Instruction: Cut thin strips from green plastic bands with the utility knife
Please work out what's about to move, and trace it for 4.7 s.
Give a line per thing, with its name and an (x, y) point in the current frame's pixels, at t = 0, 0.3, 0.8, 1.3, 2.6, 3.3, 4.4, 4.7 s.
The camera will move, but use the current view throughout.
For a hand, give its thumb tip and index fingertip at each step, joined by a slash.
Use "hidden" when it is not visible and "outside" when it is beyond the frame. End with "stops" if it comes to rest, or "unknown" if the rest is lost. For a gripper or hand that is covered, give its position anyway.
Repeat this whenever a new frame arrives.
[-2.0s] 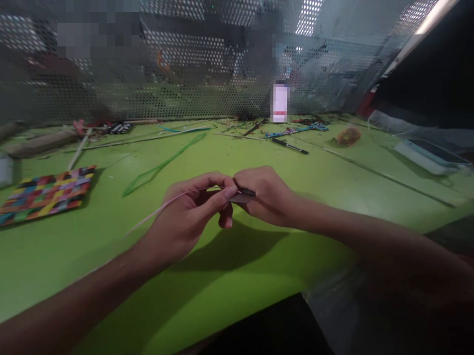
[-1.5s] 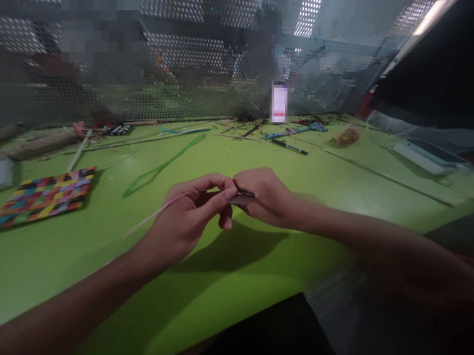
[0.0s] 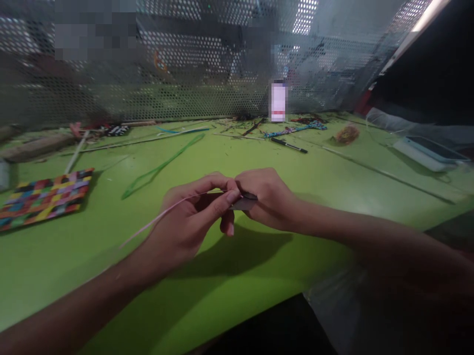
utility knife: (246, 201) (246, 201) (244, 202) (243, 201) (239, 202) (237, 203) (254, 181) (252, 185)
thin pale pink strip: (168, 208) (168, 209) (168, 209) (166, 208) (168, 208) (167, 210) (160, 203) (162, 202)
left hand: (242, 197)/(240, 201) (242, 196)/(240, 200) (242, 198)/(243, 200) (242, 199)/(240, 202) (239, 198)/(237, 203) (236, 200)/(236, 204) (227, 181)/(227, 188) (230, 179)/(230, 188)
right hand: (233, 192)/(242, 205) (233, 192)/(241, 206) (234, 193)/(241, 204) (233, 192)/(242, 205) (233, 196)/(239, 205) (230, 198)/(239, 206) (233, 182)/(229, 185) (235, 185)/(233, 187)

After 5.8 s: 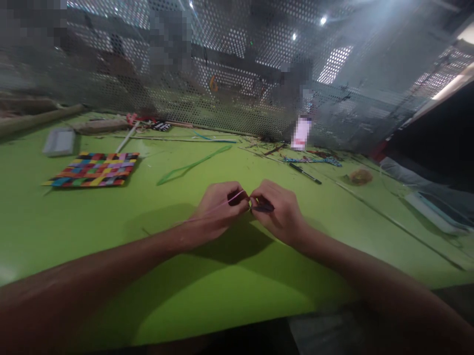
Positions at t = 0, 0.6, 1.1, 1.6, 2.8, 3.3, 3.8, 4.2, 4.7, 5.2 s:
utility knife: (264, 207) (267, 207) (257, 214) (264, 194) (324, 163) (373, 150) (377, 165) (393, 160) (410, 160) (431, 161)
thin pale pink strip: (216, 207) (196, 202) (214, 204) (249, 205) (279, 238) (295, 274) (270, 256) (268, 255) (271, 256) (274, 250)
left hand: (248, 199)/(245, 208) (253, 196)/(248, 206) (248, 202)/(244, 209) (250, 218)/(249, 222) (250, 305)/(263, 327) (246, 314)/(257, 329) (246, 309)/(258, 320) (244, 307)/(259, 321) (246, 308)/(262, 320) (259, 306)/(262, 308)
right hand: (254, 204)/(254, 206) (256, 199)/(251, 202) (252, 203)/(252, 206) (257, 196)/(256, 198) (295, 151)/(299, 153) (363, 146)/(371, 150) (368, 165)/(377, 162) (374, 164)/(383, 165) unknown

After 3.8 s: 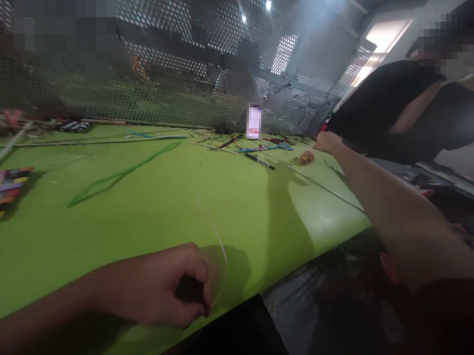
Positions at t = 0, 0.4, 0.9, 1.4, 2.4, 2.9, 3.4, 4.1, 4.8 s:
utility knife: (318, 144) (328, 138) (339, 137) (351, 136) (215, 179) (210, 182) (221, 179) (218, 201) (209, 214)
thin pale pink strip: (222, 248) (220, 248) (222, 249) (225, 242) (202, 204) (198, 205) (178, 196) (172, 202) (152, 194)
left hand: (197, 310)/(208, 316) (194, 309)/(209, 316) (197, 309)/(212, 314) (209, 302)/(213, 302) (208, 211)/(205, 217) (212, 214)/(204, 220) (211, 210)/(206, 219) (202, 207)/(198, 211) (201, 205)/(204, 210)

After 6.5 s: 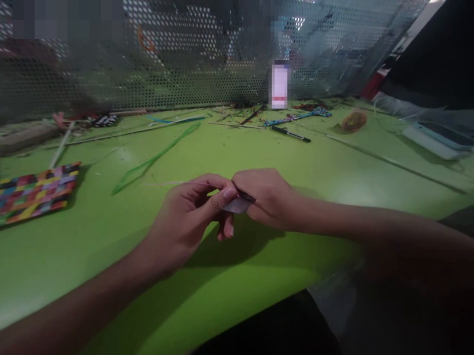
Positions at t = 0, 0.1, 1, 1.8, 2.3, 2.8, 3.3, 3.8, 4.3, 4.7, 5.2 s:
thin pale pink strip: (176, 183) (177, 183) (181, 186) (181, 187) (182, 186) (182, 186) (181, 188) (180, 191) (179, 192) (174, 189) (164, 186)
left hand: (240, 193)/(241, 196) (239, 192)/(241, 196) (244, 194)/(241, 198) (238, 189)/(239, 196) (238, 189)/(240, 195) (236, 191)/(239, 196) (238, 192)/(238, 197) (236, 193)/(239, 198) (235, 194)/(238, 200) (233, 189)/(235, 197) (234, 186)/(231, 193)

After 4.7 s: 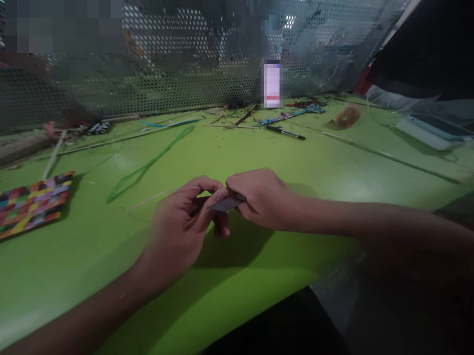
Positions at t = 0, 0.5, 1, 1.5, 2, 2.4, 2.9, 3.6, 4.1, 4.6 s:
thin pale pink strip: (167, 194) (157, 191) (161, 192) (165, 196) (165, 197) (166, 197) (174, 200) (177, 202) (179, 205) (180, 207)
left hand: (228, 191)/(230, 199) (228, 188)/(226, 195) (230, 194)/(230, 199) (229, 196)/(233, 199) (230, 195)/(233, 198) (232, 194)/(232, 200) (230, 197)/(233, 202) (224, 199)/(232, 204) (225, 202)/(231, 203) (223, 206)/(235, 207)

